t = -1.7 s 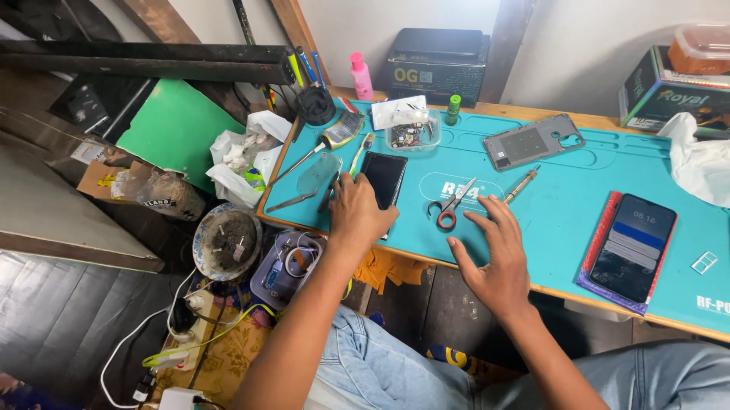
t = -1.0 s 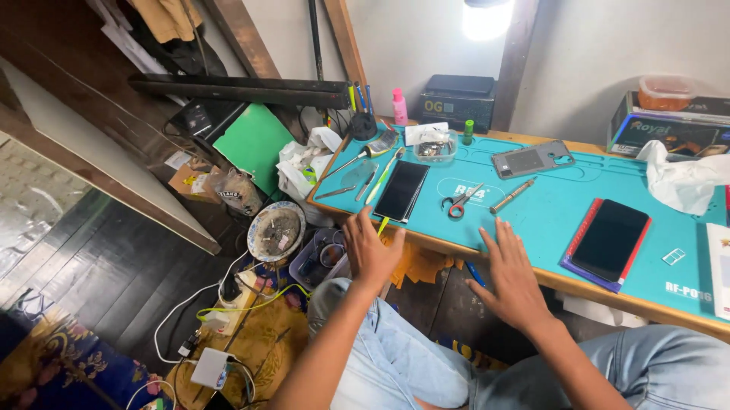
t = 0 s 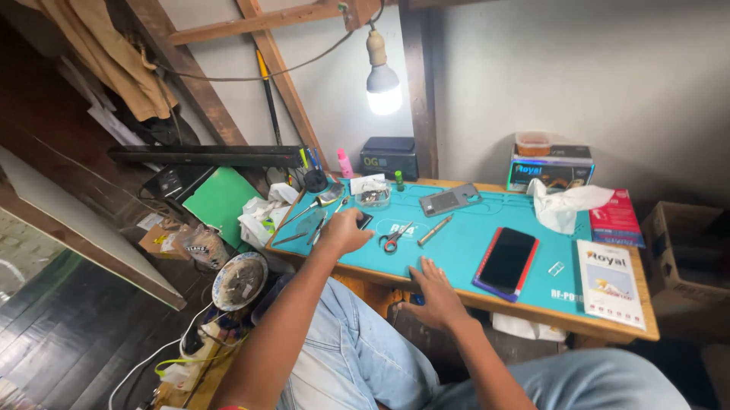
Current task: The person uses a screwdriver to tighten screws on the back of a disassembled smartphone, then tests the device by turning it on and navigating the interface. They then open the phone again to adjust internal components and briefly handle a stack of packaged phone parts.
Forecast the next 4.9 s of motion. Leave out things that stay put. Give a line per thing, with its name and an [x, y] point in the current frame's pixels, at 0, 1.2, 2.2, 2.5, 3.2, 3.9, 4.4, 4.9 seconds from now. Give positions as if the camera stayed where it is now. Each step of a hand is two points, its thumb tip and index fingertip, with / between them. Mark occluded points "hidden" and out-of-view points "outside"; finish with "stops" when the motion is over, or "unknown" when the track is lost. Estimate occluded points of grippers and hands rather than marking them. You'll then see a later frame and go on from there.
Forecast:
black smartphone without back cover: [508, 260] [508, 260] [508, 260] [521, 268] [515, 268] [592, 258] [681, 305] [603, 284]
small white SIM tray: [555, 269] [555, 269] hidden hidden hidden hidden [578, 275] [470, 193]
black phone with yellow charging cable: [357, 224] [344, 234] stops
left hand: [368, 232]/[358, 219] [383, 244]/[379, 235] [520, 274]/[501, 244] [522, 253]/[509, 239] [516, 237]/[512, 237] [538, 240]/[540, 243] [568, 281]/[562, 280] [464, 198]/[465, 198]
right hand: [397, 304]/[409, 266] [397, 261]/[412, 262] [531, 254]/[547, 240] [534, 262]/[551, 242] [528, 262]/[549, 240] [617, 252]/[613, 246] [719, 300]/[710, 294] [631, 272]/[623, 266]

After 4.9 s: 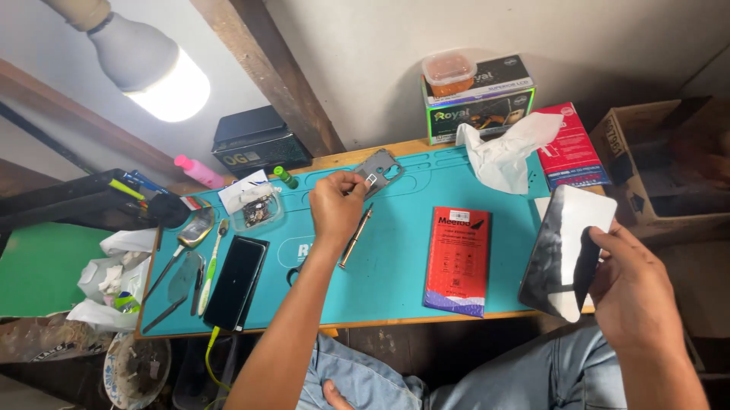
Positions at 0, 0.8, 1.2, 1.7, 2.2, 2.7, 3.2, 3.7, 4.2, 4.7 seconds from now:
black smartphone without back cover: [567, 253] [435, 244] [427, 243] [428, 240] [445, 236] [450, 232] [630, 251] outside outside [702, 300]
gray phone back cover: [371, 177] [360, 185] [325, 200] [272, 216] [152, 298] [233, 255] [378, 234] [561, 243] [588, 229] [583, 244]
small white SIM tray: [371, 180] [343, 188] [308, 207] [254, 222] [141, 304] [223, 259] [367, 239] [556, 249] [569, 246] [580, 243]
left hand: [365, 188]/[367, 187] [338, 213]/[330, 186] [305, 233]/[291, 208] [246, 253]/[229, 226] [140, 327]/[115, 314] [218, 289]/[193, 270] [380, 271]/[353, 234] [604, 285]/[559, 225] [647, 272]/[601, 226] [491, 275]/[464, 240]
right hand: [599, 235]/[585, 223] [443, 224]/[438, 223] [436, 224]/[432, 220] [436, 225]/[433, 220] [454, 222]/[452, 223] [465, 217]/[461, 219] [677, 242]/[656, 224] outside outside outside

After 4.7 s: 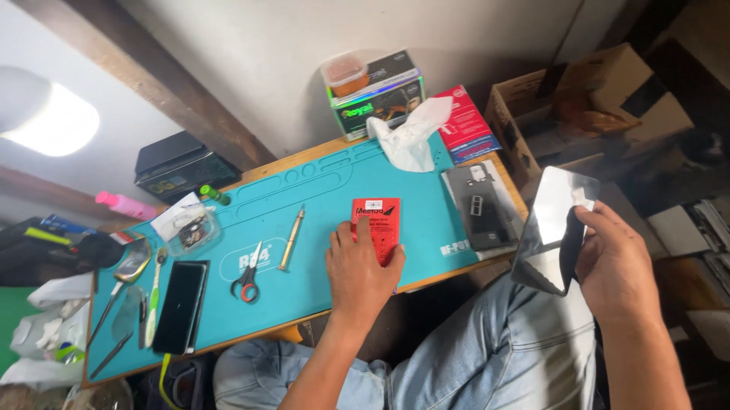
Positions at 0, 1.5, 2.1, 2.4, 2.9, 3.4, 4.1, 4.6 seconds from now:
black smartphone without back cover: [554, 230] [286, 289] [285, 292] [299, 287] [301, 277] [303, 275] [312, 266] [278, 287]
red and purple bubble pouch: [378, 233] [279, 253] stops
left hand: [396, 248]/[367, 222] [274, 302]/[308, 285] [280, 305]/[308, 276] [296, 312]/[308, 257] [309, 310]/[297, 247] [311, 308]/[296, 243] [326, 281]/[292, 236] [254, 271]/[276, 261]
right hand: [583, 213]/[572, 204] [291, 304]/[278, 260] [291, 298]/[282, 267] [316, 293]/[308, 272] [328, 292]/[326, 271] [331, 288]/[330, 268] [338, 246]/[336, 248] [290, 256]/[288, 260]

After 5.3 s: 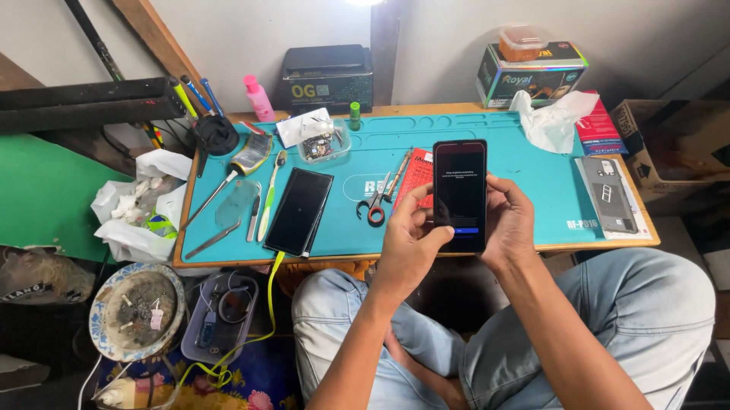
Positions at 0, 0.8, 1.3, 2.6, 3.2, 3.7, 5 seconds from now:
black smartphone without back cover: [460, 196] [507, 178] stops
left hand: [450, 233]/[439, 185] [490, 204]/[483, 165] [492, 206]/[483, 168] [485, 188]/[485, 179] [485, 195]/[483, 179] [487, 197]/[485, 177] [498, 195]/[469, 148]
right hand: [491, 173]/[486, 189] [536, 163]/[526, 161] [535, 165]/[525, 166] [536, 167]/[530, 165] [535, 166]/[529, 167] stops

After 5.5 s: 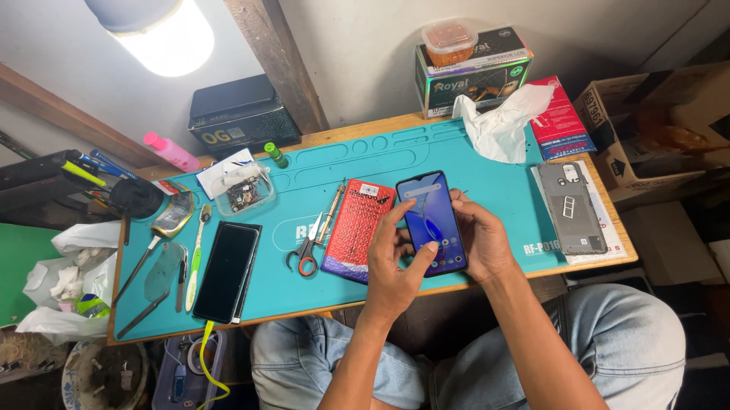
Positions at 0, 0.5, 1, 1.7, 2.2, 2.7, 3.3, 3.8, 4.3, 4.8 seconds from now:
left hand: [432, 243]/[410, 198] [428, 248]/[409, 202] [444, 254]/[400, 191] [448, 257]/[403, 193] [446, 256]/[407, 193] [442, 253]/[407, 196] [435, 253]/[408, 198] [420, 243]/[407, 201] stops

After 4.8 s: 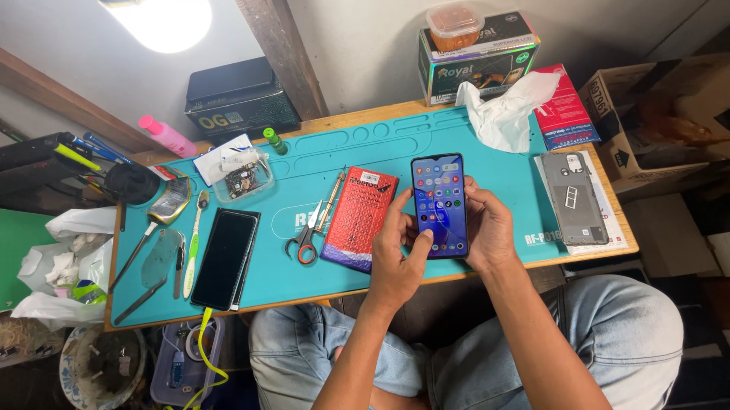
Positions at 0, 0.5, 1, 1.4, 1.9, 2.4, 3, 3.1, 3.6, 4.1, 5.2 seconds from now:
left hand: [426, 236]/[410, 190] [448, 238]/[412, 190] [475, 232]/[416, 175] [467, 232]/[420, 174] [469, 235]/[424, 173] [466, 237]/[423, 173] [463, 238]/[420, 174] [462, 237]/[419, 174] [461, 237]/[419, 172] [434, 234]/[419, 185] [467, 238]/[411, 181]
right hand: [471, 191]/[464, 190] [470, 190]/[463, 192] [464, 191]/[455, 188] [457, 204]/[456, 189] [455, 206]/[460, 191] [454, 208]/[459, 190] [453, 209]/[459, 191] [453, 209]/[459, 192] [453, 208]/[457, 191] [470, 191]/[459, 177] [461, 198]/[454, 185]

